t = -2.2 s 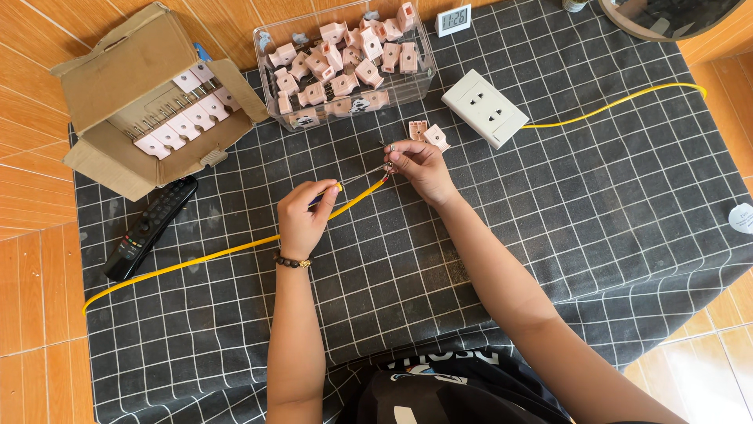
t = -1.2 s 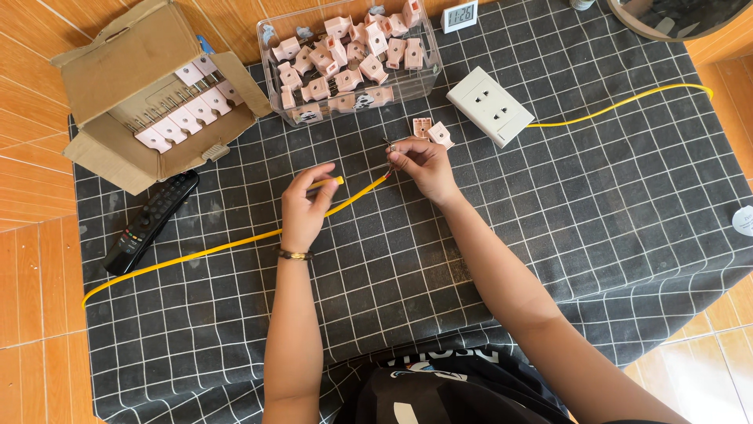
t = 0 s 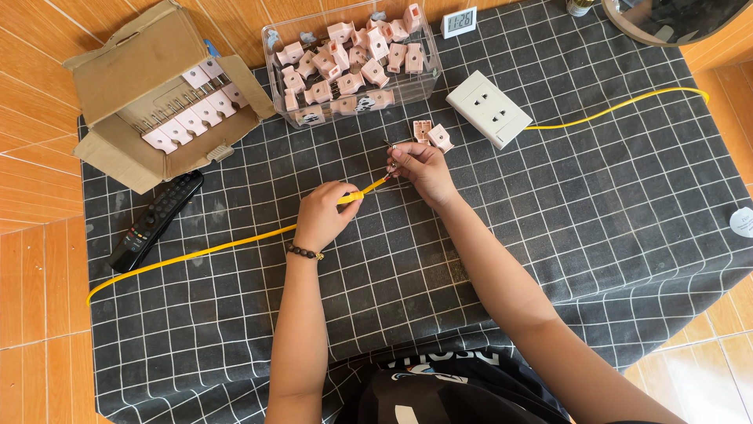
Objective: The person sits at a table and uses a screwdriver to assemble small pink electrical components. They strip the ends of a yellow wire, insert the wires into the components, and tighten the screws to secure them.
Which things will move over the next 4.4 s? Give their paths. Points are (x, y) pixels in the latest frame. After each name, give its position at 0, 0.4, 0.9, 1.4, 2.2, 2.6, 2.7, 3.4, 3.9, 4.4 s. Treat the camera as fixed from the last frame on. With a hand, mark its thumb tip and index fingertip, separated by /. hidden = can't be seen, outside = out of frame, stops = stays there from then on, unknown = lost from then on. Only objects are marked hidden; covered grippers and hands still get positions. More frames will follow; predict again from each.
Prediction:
yellow and blue screwdriver: (359, 196) (356, 192) (326, 179) (349, 184) (359, 199) (354, 197) (354, 197) (343, 191) (354, 191) (356, 190)
pink plug casing half: (439, 138) (439, 138) (439, 138) (439, 138) (439, 138) (432, 138) (430, 142) (384, 171) (382, 182) (381, 185)
metal plug pin: (392, 167) (391, 163) (397, 145) (381, 166) (375, 187) (371, 184) (371, 183) (366, 177) (370, 183) (374, 184)
left hand: (358, 199)/(358, 188) (356, 195)/(354, 186) (323, 180)/(318, 173) (351, 184)/(355, 174) (366, 192)/(368, 188) (364, 187)/(364, 185) (363, 187)/(363, 185) (355, 182)/(357, 178) (365, 184)/(366, 181) (366, 184)/(367, 181)
right hand: (390, 145)/(385, 146) (389, 146)/(384, 151) (392, 144)/(388, 140) (375, 169)/(372, 155) (377, 170)/(375, 157) (423, 147)/(429, 124) (419, 143)/(425, 123) (377, 179)/(371, 160) (367, 192)/(362, 173) (364, 196)/(360, 182)

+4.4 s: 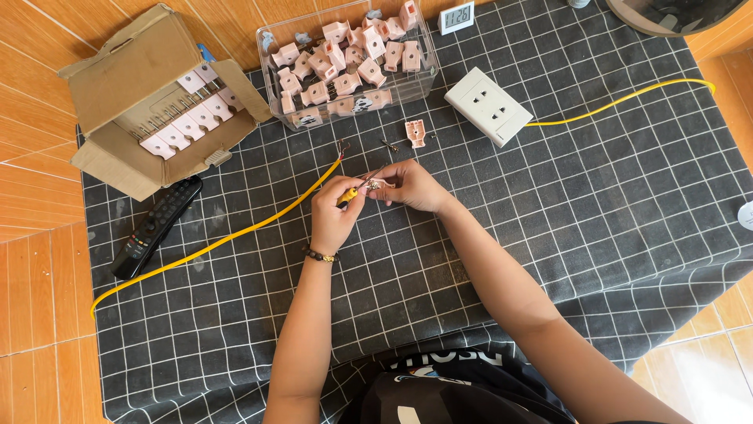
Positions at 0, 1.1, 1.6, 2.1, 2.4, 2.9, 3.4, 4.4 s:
yellow and blue screwdriver: (354, 191) (352, 192) (354, 192) (348, 187) (351, 177) stops
pink plug casing half: (379, 186) (375, 192) (377, 194) (375, 185) (394, 145) (400, 137) stops
metal plug pin: (372, 185) (366, 187) (368, 187) (363, 177) (387, 136) (397, 128) stops
left hand: (364, 185)/(365, 182) (360, 184)/(363, 178) (362, 184)/(364, 179) (359, 181)/(344, 158) (355, 182)/(346, 160) (345, 177)/(347, 174) (353, 179)/(345, 166) (352, 182)/(343, 174)
right hand: (362, 197)/(358, 182) (359, 197)/(357, 186) (362, 200)/(357, 188) (364, 188)/(358, 175) (380, 143)/(380, 128) (388, 133)/(392, 118) stops

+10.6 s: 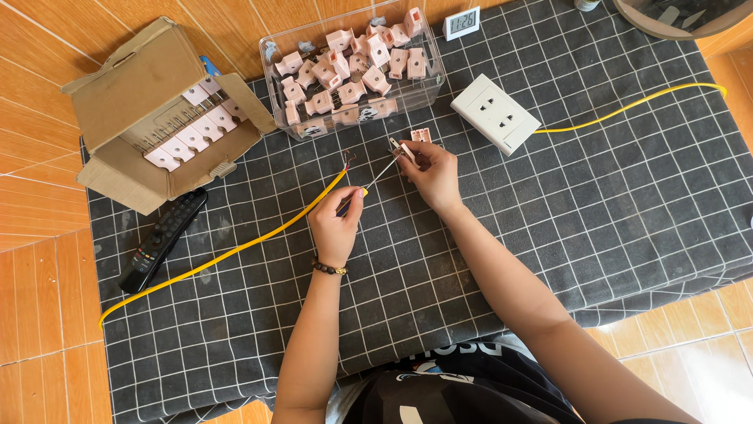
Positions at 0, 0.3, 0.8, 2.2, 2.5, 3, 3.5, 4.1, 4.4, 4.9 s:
yellow and blue screwdriver: (365, 191) (364, 193) (363, 188) (358, 188) (355, 206) (368, 211) (362, 218) (367, 219) (367, 215) (359, 190)
pink plug casing half: (407, 153) (407, 154) (408, 155) (401, 167) (403, 173) (394, 196) (391, 204) (387, 207) (389, 207) (417, 163)
metal plug pin: (394, 144) (394, 145) (395, 145) (394, 156) (395, 160) (386, 183) (380, 190) hidden hidden hidden
metal plug pin: hidden hidden hidden hidden (379, 179) (378, 191) (376, 205) (376, 207) (377, 203) (412, 155)
left hand: (361, 188)/(360, 187) (354, 189)/(357, 187) (359, 189)/(359, 183) (361, 190)/(354, 184) (357, 190)/(354, 183) (371, 199)/(373, 189) (371, 200)/(377, 197) (372, 201)/(377, 197) (369, 197)/(373, 187) (363, 195)/(352, 183)
right hand: (397, 155)/(400, 140) (397, 155)/(401, 139) (398, 156)/(400, 140) (390, 162)/(389, 155) (393, 166)/(386, 163) (381, 187)/(372, 182) (378, 192)/(369, 184) (373, 210)/(365, 194) (375, 209)/(369, 190) (408, 157)/(410, 150)

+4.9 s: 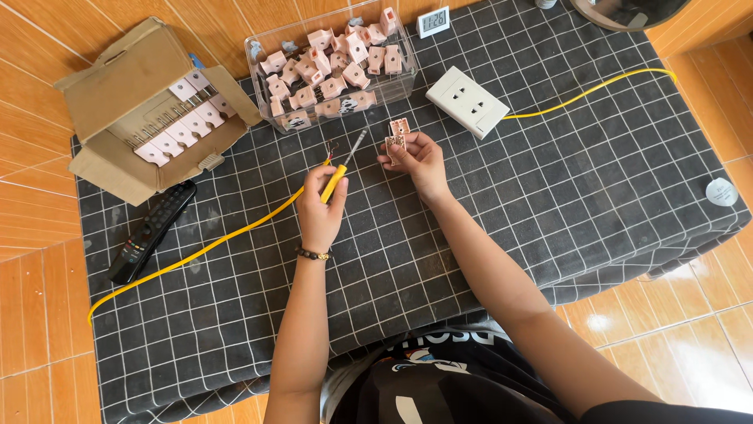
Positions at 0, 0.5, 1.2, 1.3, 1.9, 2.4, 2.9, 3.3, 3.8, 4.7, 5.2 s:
pink plug casing half: (395, 144) (394, 143) (395, 142) (395, 141) (395, 141) (395, 140) (396, 134) (384, 155) (382, 159) (382, 157) (375, 161)
pink plug casing half: (400, 127) (400, 127) (400, 127) (400, 127) (400, 127) (400, 127) (400, 127) (391, 159) (386, 157) (354, 178) (357, 178)
left hand: (345, 175)/(334, 164) (351, 179)/(343, 172) (346, 175)/(347, 168) (348, 177)/(349, 169) (343, 176)/(333, 152) (347, 177)/(342, 156) (348, 178)/(342, 164) (344, 182)/(339, 173) (361, 184)/(358, 172) (368, 187)/(344, 163) (369, 187)/(344, 159)
right hand: (386, 138)/(388, 132) (383, 139)/(390, 136) (380, 141)/(389, 135) (382, 141)/(390, 135) (384, 144)/(390, 138) (387, 144)/(391, 139) (389, 140)/(402, 137) (378, 157)/(387, 151) (375, 161)/(381, 160) (380, 147)/(375, 154) (376, 150)/(369, 154)

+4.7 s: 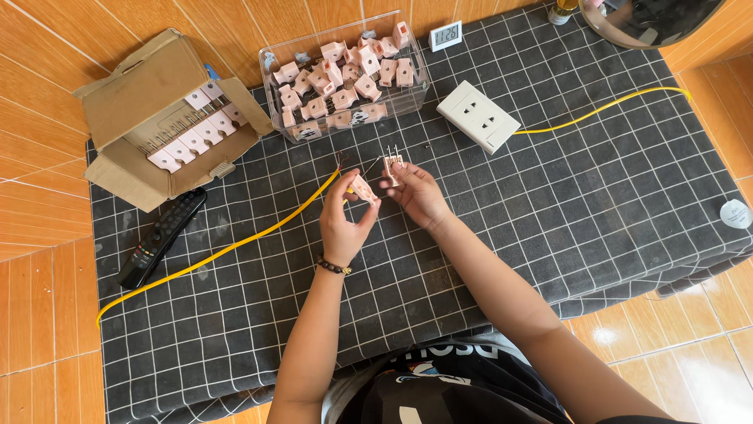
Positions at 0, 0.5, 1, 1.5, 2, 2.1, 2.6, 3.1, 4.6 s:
pink plug casing half: (393, 170) (386, 174) (378, 178) (375, 186) (371, 186) (368, 191) (361, 192) (380, 201) (408, 151)
pink plug casing half: (364, 190) (367, 189) (372, 188) (372, 182) (371, 183) (368, 187) (362, 189) (381, 197) (408, 148)
small dark screw: (428, 145) (428, 145) (428, 145) (428, 145) (428, 145) (428, 145) (426, 144) (404, 160) hidden
left hand: (378, 200)/(356, 176) (379, 199)/(355, 172) (383, 200)/(365, 175) (378, 201)/(370, 173) (364, 190)/(357, 173) (364, 188)/(362, 177) (356, 185)/(356, 180) (377, 190)/(375, 187) (339, 201)/(341, 182)
right hand: (392, 160)/(386, 166) (387, 164)/(380, 167) (384, 166)/(375, 168) (368, 188)/(366, 179) (363, 193)/(362, 176) (361, 198)/(360, 180) (421, 150)/(427, 138) (401, 158)/(400, 157) (400, 150)/(396, 147)

